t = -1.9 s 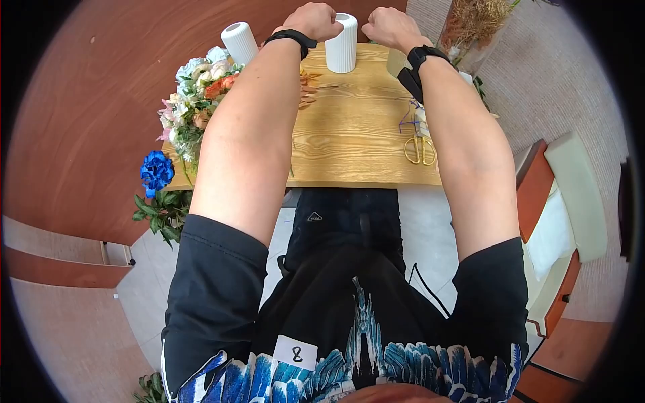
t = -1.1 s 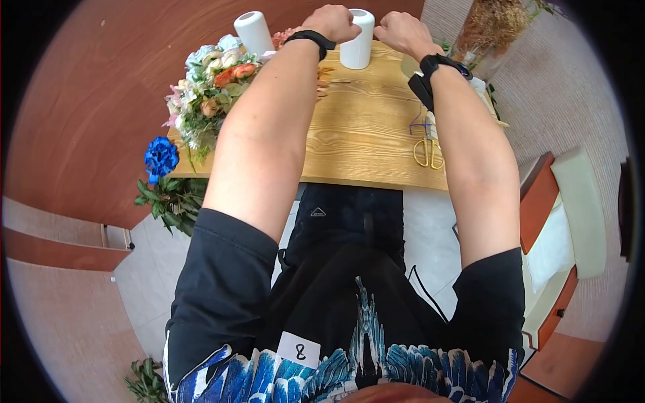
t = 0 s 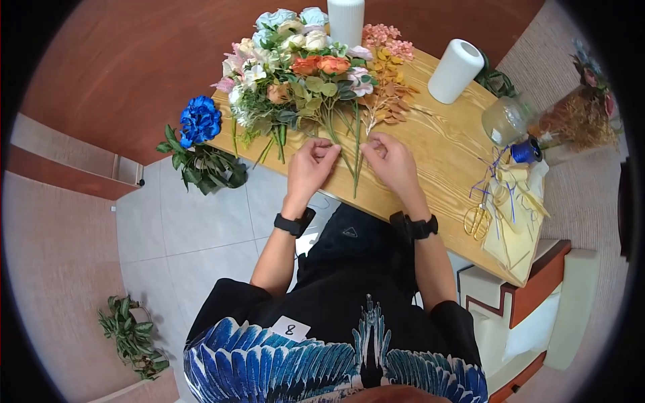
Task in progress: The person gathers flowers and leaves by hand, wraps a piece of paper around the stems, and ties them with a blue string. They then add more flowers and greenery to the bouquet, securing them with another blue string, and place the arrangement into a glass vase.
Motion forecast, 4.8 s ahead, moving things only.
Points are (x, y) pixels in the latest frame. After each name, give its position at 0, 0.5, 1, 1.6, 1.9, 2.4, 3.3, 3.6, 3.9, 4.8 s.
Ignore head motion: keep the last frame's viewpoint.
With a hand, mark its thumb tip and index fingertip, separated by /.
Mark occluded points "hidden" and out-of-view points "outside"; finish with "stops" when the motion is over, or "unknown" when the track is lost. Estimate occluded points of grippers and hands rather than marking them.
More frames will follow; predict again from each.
orange and cream rose bouquet: (315, 81) (315, 81) (315, 66) (318, 67) (314, 60) (401, 110) (449, 166) (456, 166) (504, 181) (351, 115)
left hand: (337, 150)/(330, 148) (330, 144)/(330, 141) (314, 135)/(311, 128) (324, 114)/(316, 110) (331, 116)/(325, 110) (387, 171)/(387, 150) (410, 203)/(416, 198) (417, 199)/(421, 203) (451, 203)/(453, 212) (327, 169)/(330, 172)
right hand: (366, 150)/(372, 142) (343, 146)/(347, 138) (354, 129)/(347, 127) (349, 134)/(343, 129) (345, 134)/(344, 125) (385, 180)/(388, 173) (392, 219)/(390, 207) (403, 217)/(399, 211) (433, 219)/(432, 210) (416, 204)/(411, 200)

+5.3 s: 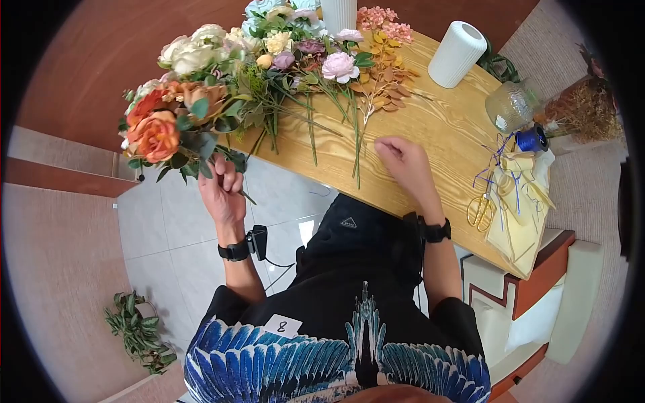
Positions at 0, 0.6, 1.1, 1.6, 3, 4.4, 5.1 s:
orange and cream rose bouquet: (181, 109) (241, 104) (295, 120) (366, 144) (390, 139) (211, 122) (222, 118)
pink peony stem: (341, 69) (338, 54) (409, 42) hidden (422, 88) (158, 84) (174, 73)
left hand: (208, 162)/(212, 160) (242, 155)/(248, 156) (281, 173)/(282, 168) (332, 185)/(336, 185) (361, 181)/(360, 200) (230, 171)/(234, 164) (233, 163)/(238, 154)
right hand: (380, 148)/(381, 143) (363, 120)/(360, 121) (394, 114)/(386, 106) unknown

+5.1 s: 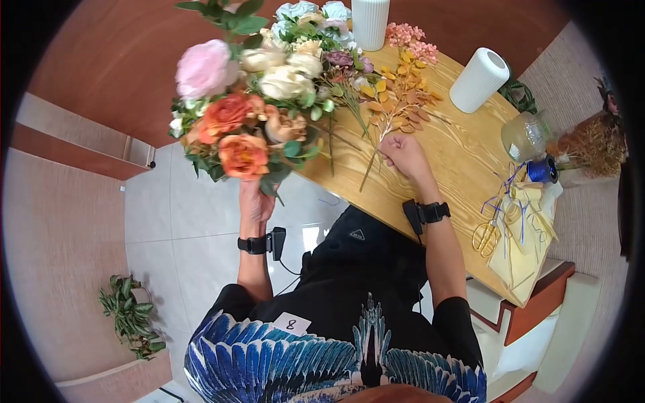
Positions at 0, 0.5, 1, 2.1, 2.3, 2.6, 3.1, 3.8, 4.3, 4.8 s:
orange and cream rose bouquet: (247, 119) (212, 117) (205, 123) (182, 139) (178, 140) (174, 141) (187, 134) (207, 132) (287, 117) (352, 130)
pink peony stem: (206, 69) (162, 82) (160, 89) (131, 111) (130, 114) (128, 118) (140, 111) (160, 104) (249, 67) (340, 67)
orange-yellow leaf branch: (401, 97) (401, 97) (401, 97) (401, 97) (401, 97) (401, 97) (401, 97) (404, 97) (442, 97) (473, 115)
left hand: (253, 165)/(258, 157) (234, 167)/(236, 158) (228, 172)/(231, 153) (212, 181)/(215, 160) (208, 182)/(211, 164) (206, 183)/(210, 166) (217, 181)/(220, 164) (233, 180)/(238, 168) (284, 168)/(293, 163) (340, 183)/(343, 166)
right hand: (381, 145)/(383, 151) (363, 132)/(372, 132) (366, 117)/(366, 123) (369, 121)/(371, 124) (368, 123)/(370, 125) (367, 123)/(371, 125) (386, 124)/(391, 124) (388, 130)/(393, 141) (424, 146)/(426, 145) (414, 161)/(415, 151)

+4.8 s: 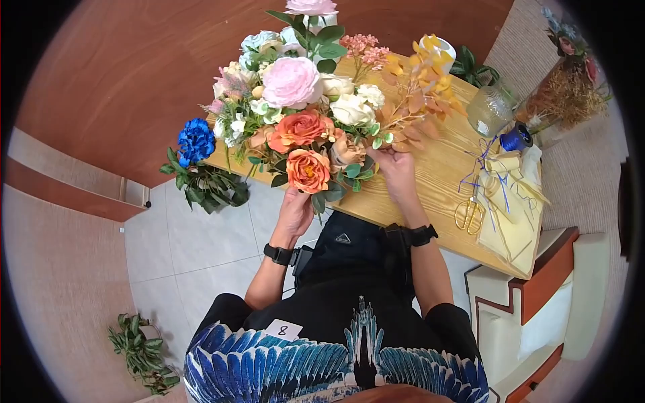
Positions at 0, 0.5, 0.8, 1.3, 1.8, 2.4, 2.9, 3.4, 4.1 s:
orange and cream rose bouquet: (312, 136) (337, 149) (343, 152) (360, 150) (352, 143) (357, 144) (365, 148) (372, 150) (400, 130)
pink peony stem: (292, 83) (324, 97) (342, 105) (379, 105) (368, 94) (364, 95) (370, 100) (377, 103) (397, 73)
orange-yellow leaf branch: (418, 96) (414, 87) (425, 85) (419, 88) (414, 84) (417, 95) (425, 100) (440, 97) (440, 81)
left hand: (309, 185)/(311, 169) (333, 195)/(329, 175) (332, 193)/(329, 175) (337, 187)/(342, 190) (333, 190)/(338, 178) (335, 184)/(344, 184) (343, 185)/(354, 186) (349, 187)/(358, 193) (387, 177)/(395, 183)
right hand: (372, 150)/(372, 142) (387, 149)/(368, 142) (392, 154)/(375, 147) (395, 156)/(382, 155) (385, 162)/(372, 157) (394, 162)/(376, 159) (407, 164)/(384, 162) (403, 180)/(384, 166) (388, 204)/(394, 194)

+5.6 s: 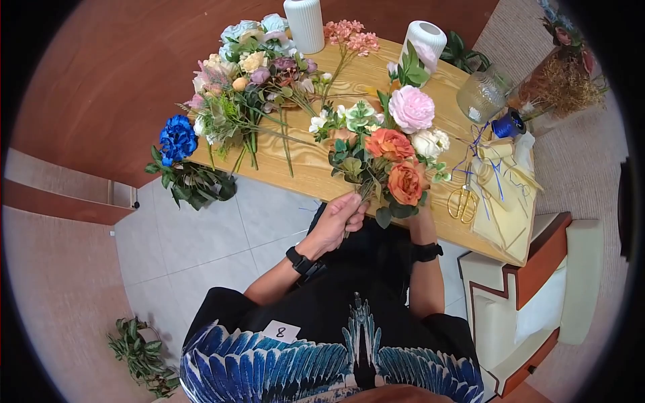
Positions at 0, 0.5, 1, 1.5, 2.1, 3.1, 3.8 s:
pink peony stem: (411, 108) (398, 108) (399, 106) (409, 115) (423, 123) (420, 118) (415, 116)
orange-yellow leaf branch: hidden (421, 115) (425, 113) (429, 125) hidden hidden hidden
left hand: (358, 196)/(362, 207) (354, 190)/(359, 197) (358, 187)/(363, 195) (356, 192)/(362, 199) (353, 191)/(354, 203) (355, 185)/(362, 193) (355, 184)/(360, 196)
right hand: (421, 169)/(402, 163) (397, 175)/(400, 165) (395, 182)/(392, 174) (439, 171)/(436, 172) (412, 102)/(406, 105) (415, 105)/(412, 107) (418, 110)/(417, 119)

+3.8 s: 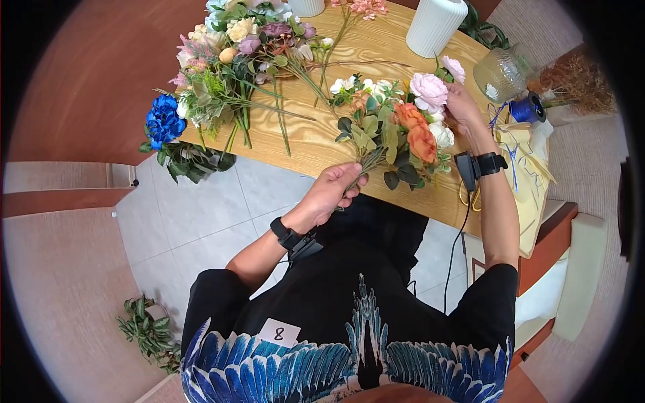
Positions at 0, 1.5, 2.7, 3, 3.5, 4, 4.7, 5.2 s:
piece of blue string: hidden (539, 181) hidden hidden hidden (353, 180) (343, 179) (350, 179)
left hand: (359, 167)/(364, 180) (364, 176)/(374, 176) (370, 184)/(378, 173) (370, 183)/(378, 172) (365, 179)/(374, 173) (357, 178)/(367, 171) stops
right hand: (433, 84)/(431, 93) (370, 180)/(374, 188) (511, 151)/(512, 147) (512, 133)/(512, 126) (492, 188)/(487, 183) (368, 189)/(364, 181) (367, 192)/(369, 190) (384, 196)/(383, 195)

